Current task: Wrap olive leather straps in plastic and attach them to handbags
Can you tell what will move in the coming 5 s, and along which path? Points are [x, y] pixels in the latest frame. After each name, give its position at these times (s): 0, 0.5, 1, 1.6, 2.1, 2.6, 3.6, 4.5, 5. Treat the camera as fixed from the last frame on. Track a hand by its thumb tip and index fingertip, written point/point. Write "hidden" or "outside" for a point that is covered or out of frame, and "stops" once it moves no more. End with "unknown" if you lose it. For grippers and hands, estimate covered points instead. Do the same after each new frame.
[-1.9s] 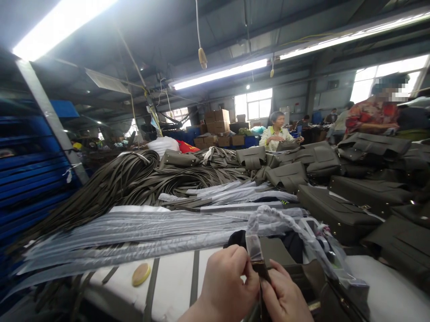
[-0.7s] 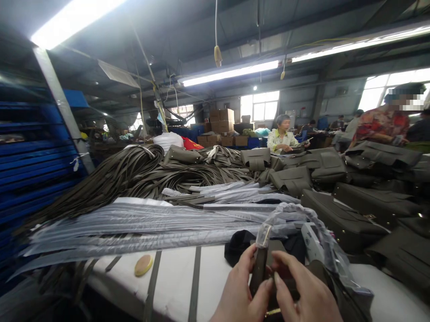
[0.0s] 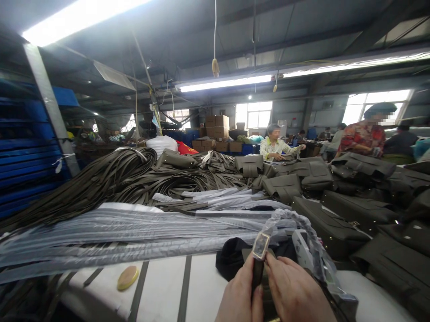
olive leather handbag: [292, 291] [297, 295] [294, 298] [294, 300] [291, 313] [287, 306] [276, 305] [290, 318] outside
plastic-wrapped strap with gold buckle: [292, 218] [303, 223] [298, 223] [300, 221] [289, 219] [293, 216] [320, 230] [328, 242] [335, 248]
left hand: [256, 292]/[255, 253] [263, 287]/[265, 262] [259, 282]/[259, 260] [253, 275]/[263, 275] [244, 270]/[249, 279] [254, 271]/[260, 258] [287, 310]/[292, 318] [289, 307]/outside [272, 320]/outside
right hand: [279, 277]/[260, 260] [284, 276]/[275, 283] [273, 288]/[275, 307] [253, 302]/[239, 288] [256, 293]/[243, 293] [252, 285]/[243, 277] [302, 281]/[294, 282] [304, 293]/[292, 292] [291, 279]/[291, 290]

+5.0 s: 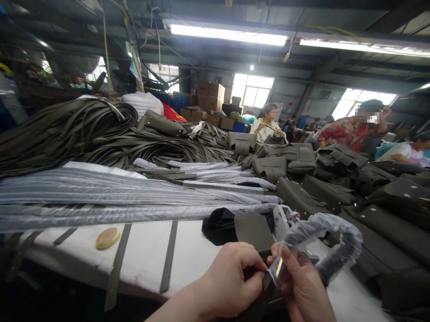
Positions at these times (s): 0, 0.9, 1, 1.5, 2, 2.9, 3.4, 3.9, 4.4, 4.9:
olive leather handbag: [269, 286] [273, 281] [278, 282] [283, 283] [259, 285] [251, 286] [259, 302] [260, 309] [264, 307] [266, 312]
plastic-wrapped strap with gold buckle: [329, 224] [304, 217] [317, 223] [319, 223] [327, 213] [320, 222] [315, 228] [324, 252] [328, 251] [334, 248]
left hand: [258, 278]/[269, 285] [237, 262]/[249, 266] [243, 268]/[257, 255] [250, 263]/[256, 270] [235, 295]/[238, 271] [234, 317]/[236, 320] [232, 306]/[233, 305] [235, 293]/[235, 299] [241, 289]/[241, 296] [240, 290]/[237, 294]
right hand: [280, 247]/[276, 254] [241, 275]/[243, 298] [236, 293]/[235, 296] [242, 287]/[238, 281] [276, 240]/[271, 240] unknown

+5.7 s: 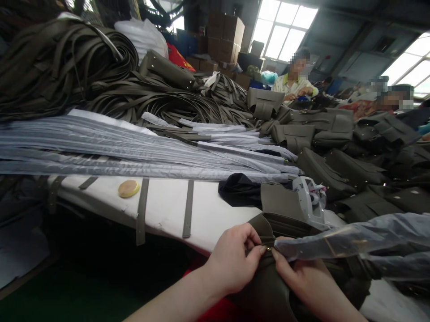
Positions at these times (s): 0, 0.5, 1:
olive leather handbag: [289, 268] [319, 249] [311, 247]
plastic-wrapped strap with gold buckle: [393, 229] [414, 212] [302, 163]
left hand: [261, 248]/[259, 248] [272, 253]/[276, 221] [259, 198]/[264, 215]
right hand: [277, 251]/[268, 252] [281, 262]/[272, 258] [356, 268]/[361, 235]

